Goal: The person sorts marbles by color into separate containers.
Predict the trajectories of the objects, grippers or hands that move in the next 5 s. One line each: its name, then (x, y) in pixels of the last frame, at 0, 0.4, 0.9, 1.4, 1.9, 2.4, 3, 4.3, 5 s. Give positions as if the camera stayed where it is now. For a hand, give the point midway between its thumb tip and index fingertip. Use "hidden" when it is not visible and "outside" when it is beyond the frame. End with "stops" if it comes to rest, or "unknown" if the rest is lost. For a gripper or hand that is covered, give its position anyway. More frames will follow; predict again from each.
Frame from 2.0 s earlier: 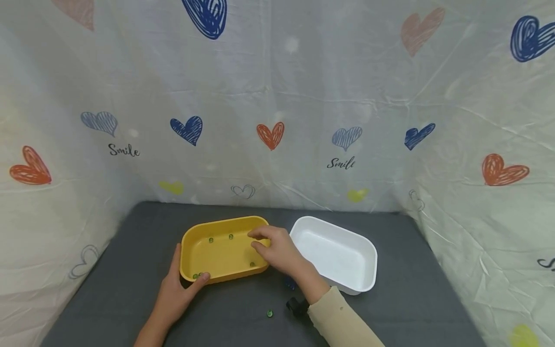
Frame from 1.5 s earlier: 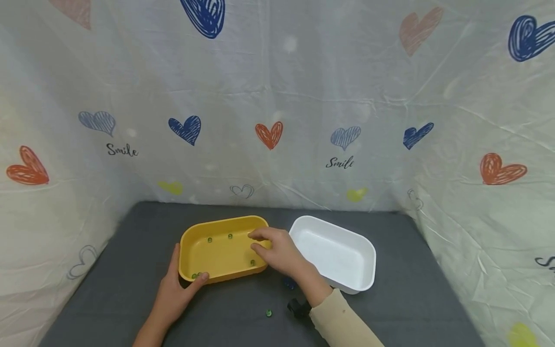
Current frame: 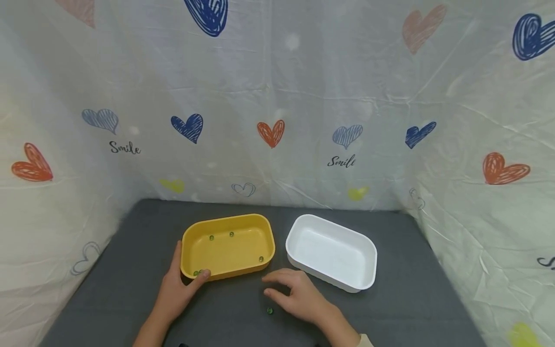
green glass marble: (270, 310) (270, 310) (270, 311) (269, 311) (268, 308) (269, 302) (272, 284) (247, 247) (226, 260)
right hand: (261, 288) (264, 301) (263, 313) (263, 314) (264, 313) (264, 305) (268, 287) (243, 250) (235, 248)

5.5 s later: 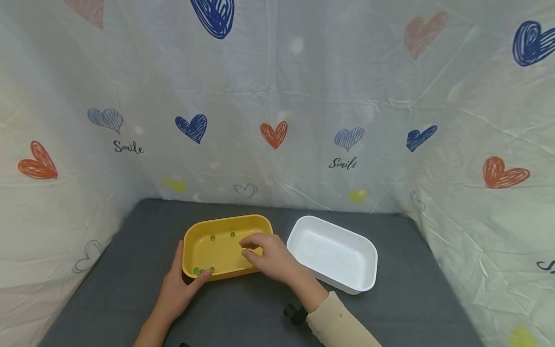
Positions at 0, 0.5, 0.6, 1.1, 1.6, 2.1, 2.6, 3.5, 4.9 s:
right hand: (238, 249) (256, 257) (262, 258) (322, 263) (361, 260) stops

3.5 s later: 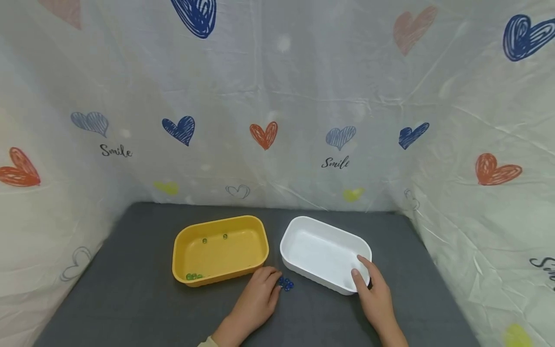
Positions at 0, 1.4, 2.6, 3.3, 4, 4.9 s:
blue glass marble: (282, 280) (285, 283) (315, 239) (332, 281) stops
left hand: (280, 281) (288, 284) (318, 237) (313, 234) (309, 240) (293, 275)

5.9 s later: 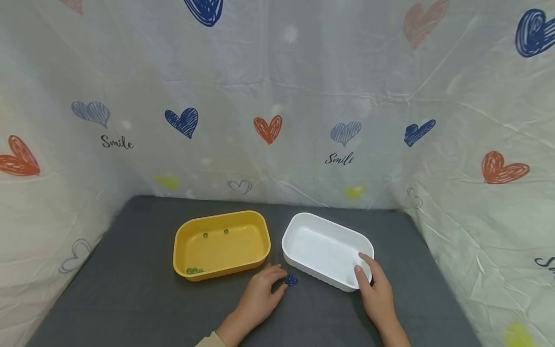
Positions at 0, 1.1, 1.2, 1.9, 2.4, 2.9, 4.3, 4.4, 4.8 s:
blue glass marble: (288, 280) (288, 279) (289, 278) (303, 262) (309, 244) (311, 238) (330, 273) stops
left hand: (286, 281) (287, 281) (288, 280) (304, 265) (309, 246) (311, 238) (301, 235) (298, 239) (296, 260)

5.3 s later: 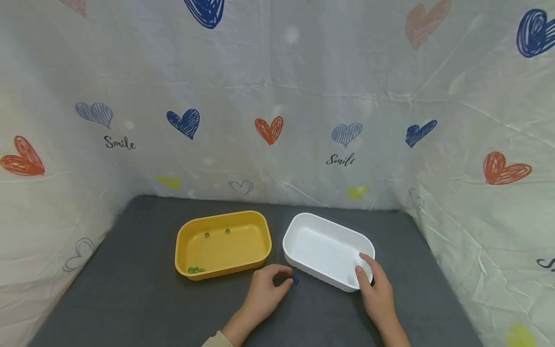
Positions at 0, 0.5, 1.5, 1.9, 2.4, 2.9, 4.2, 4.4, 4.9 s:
blue glass marble: (291, 283) (291, 283) (291, 282) (292, 280) (292, 280) (291, 279) (312, 271) (319, 266) (328, 248)
left hand: (291, 276) (292, 283) (293, 282) (293, 283) (292, 282) (292, 282) (312, 273) (318, 268) (326, 249)

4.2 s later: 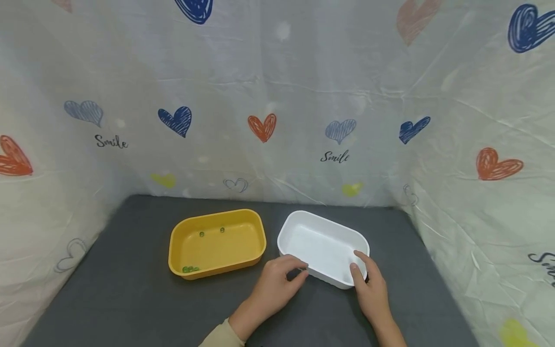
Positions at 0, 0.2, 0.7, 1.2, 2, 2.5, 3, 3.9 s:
blue glass marble: (305, 269) (311, 263) (320, 245) (322, 242) (332, 261) (340, 277) stops
left hand: (307, 272) (313, 266) (321, 247) (325, 244) (319, 243) (312, 243) (299, 260) (288, 278)

